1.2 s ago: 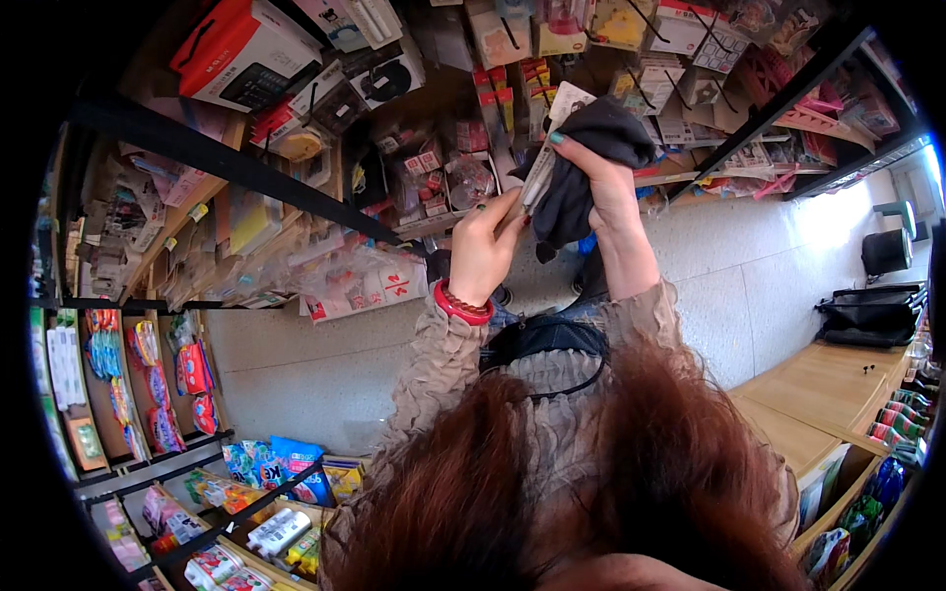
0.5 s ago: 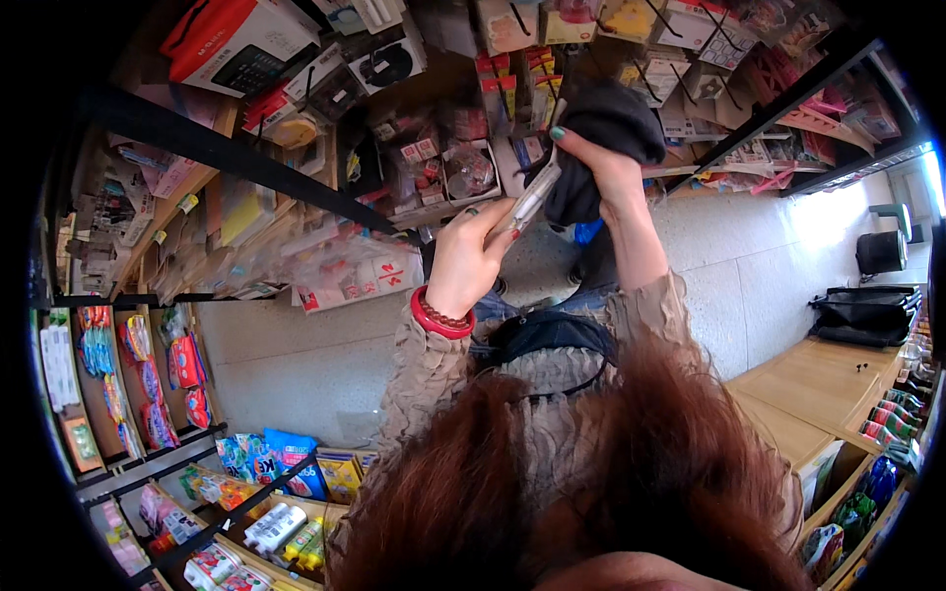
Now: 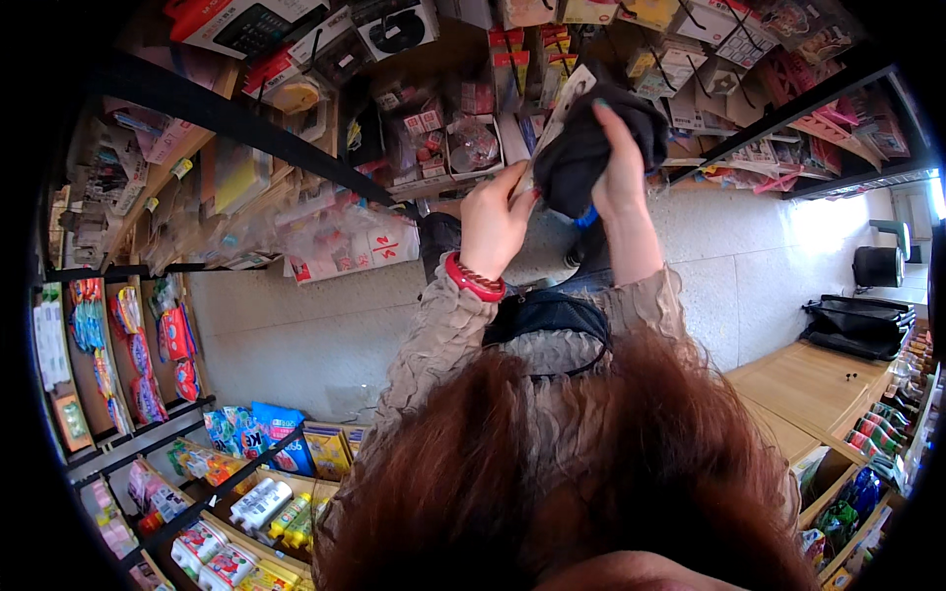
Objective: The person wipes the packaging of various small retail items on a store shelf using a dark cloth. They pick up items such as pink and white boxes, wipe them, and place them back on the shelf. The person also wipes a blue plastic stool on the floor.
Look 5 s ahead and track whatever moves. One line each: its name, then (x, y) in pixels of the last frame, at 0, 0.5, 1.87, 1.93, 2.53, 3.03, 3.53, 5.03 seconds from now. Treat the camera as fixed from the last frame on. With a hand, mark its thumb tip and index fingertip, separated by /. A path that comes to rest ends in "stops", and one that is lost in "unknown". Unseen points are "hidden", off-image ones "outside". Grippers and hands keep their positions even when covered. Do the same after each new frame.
dark cloth: (594, 148) (594, 139) (561, 171) (558, 160) (568, 178) (591, 188) (592, 195) (575, 213)
long white stationery pack with cartoon girl: (553, 130) (570, 110) (500, 111) (495, 96) outside outside outside hidden
left hand: (526, 193)/(525, 165) (540, 182)/(541, 149) (518, 128)/(507, 117) (511, 126)/(502, 117) outside outside outside unknown
right hand: (601, 108)/(588, 102) (582, 104)/(574, 104) (511, 190)/(521, 149) (508, 192)/(517, 151) (524, 192)/(536, 177) (550, 185)/(561, 174) (554, 189)/(564, 175) (568, 196)/(568, 182)

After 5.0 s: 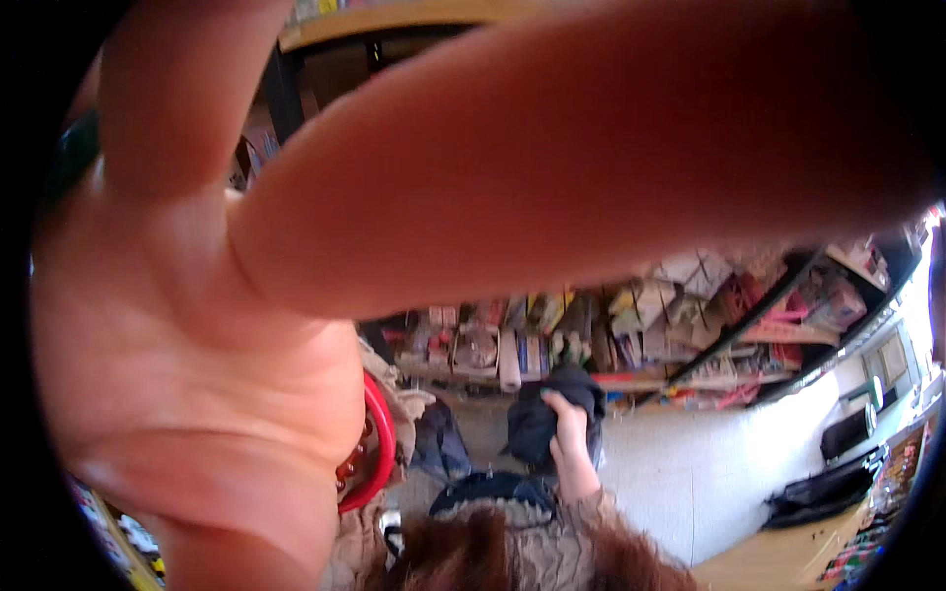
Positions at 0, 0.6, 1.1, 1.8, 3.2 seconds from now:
dark cloth: (550, 414) (551, 396) (554, 404) (574, 414) (564, 405)
long white stationery pack with cartoon girl: (552, 170) (552, 170) (552, 170) (547, 148) (571, 240)
left hand: outside outside (210, 389)/(204, 304) (559, 181)/(529, 165) (544, 276)/(546, 257)
right hand: (548, 400)/(550, 390) (551, 385)/(548, 380) (545, 391)/(541, 387) (577, 402)/(579, 394) (580, 392)/(577, 382)

